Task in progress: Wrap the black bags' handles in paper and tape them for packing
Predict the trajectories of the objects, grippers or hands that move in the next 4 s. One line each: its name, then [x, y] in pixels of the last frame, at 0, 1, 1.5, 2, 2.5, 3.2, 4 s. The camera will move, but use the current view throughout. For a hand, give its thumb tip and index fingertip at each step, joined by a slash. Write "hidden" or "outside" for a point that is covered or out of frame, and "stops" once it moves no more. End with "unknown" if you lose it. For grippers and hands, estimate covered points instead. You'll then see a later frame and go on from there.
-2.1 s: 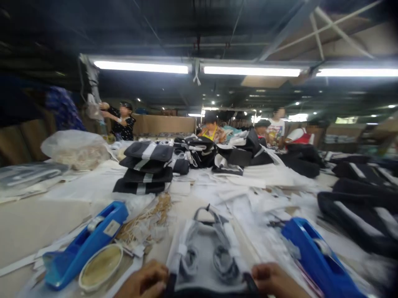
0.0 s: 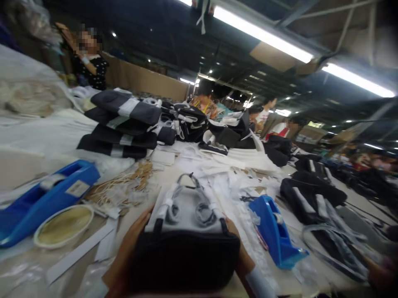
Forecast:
black bag with wrapped handles: [185, 240] [189, 226] [184, 225] [189, 228] [193, 228] [191, 224] [189, 228]
right hand: [214, 219]/[209, 219] [219, 217]/[215, 219] [229, 200]/[223, 208] [241, 220]/[229, 210] [223, 234]/[222, 219] [217, 216]/[221, 220] [213, 217]/[220, 223]

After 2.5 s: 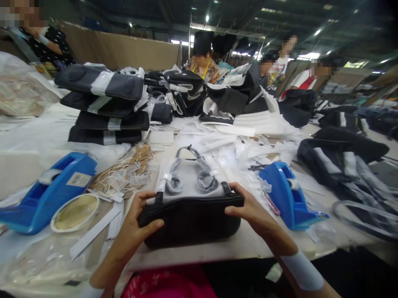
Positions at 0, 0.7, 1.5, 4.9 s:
left hand: [164, 217]/[155, 198] [169, 196]/[164, 199] [168, 196]/[168, 190] unknown
right hand: [224, 211]/[224, 194] [219, 191]/[225, 195] [216, 192]/[224, 196] unknown

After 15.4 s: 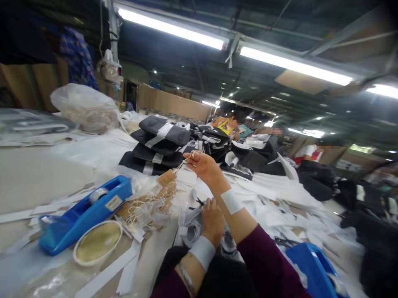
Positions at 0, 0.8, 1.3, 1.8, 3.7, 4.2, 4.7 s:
black bag with wrapped handles: hidden [234, 251] [218, 270] [231, 257] [225, 256] [221, 273] [219, 273]
brown hang tag with string: [167, 177] hidden hidden hidden hidden [233, 205] [228, 200]
right hand: [194, 157]/[194, 156] [235, 202]/[232, 199] [235, 214]/[234, 215] [233, 213]/[232, 213] [227, 204]/[227, 204] [238, 208]/[233, 197] [230, 203]/[229, 204]

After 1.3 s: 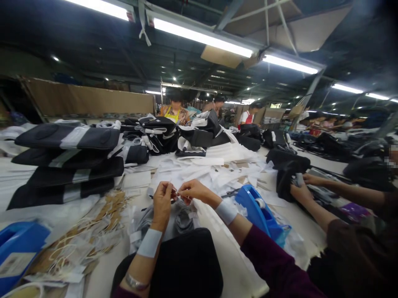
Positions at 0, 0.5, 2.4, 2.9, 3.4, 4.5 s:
black bag with wrapped handles: [171, 252] [184, 234] [184, 234] [176, 252] stops
left hand: [174, 184]/[172, 188] [171, 184]/[171, 188] [174, 194]/[173, 195] [170, 186]/[166, 186] [164, 187]/[162, 185] [167, 188]/[170, 181]
right hand: [181, 196]/[181, 197] [181, 195]/[179, 196] [177, 189]/[177, 189] [185, 189]/[180, 180] [179, 187]/[179, 189] [176, 193]/[175, 191]

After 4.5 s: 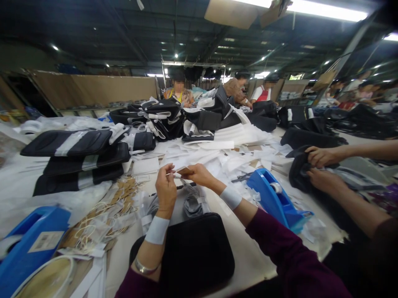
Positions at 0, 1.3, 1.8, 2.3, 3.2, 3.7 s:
black bag with wrapped handles: [185, 238] hidden [181, 241] [182, 236] [185, 228] [184, 227]
brown hang tag with string: [184, 171] hidden [190, 179] stops
right hand: [182, 179]/[181, 177] [145, 177]/[147, 177] unknown

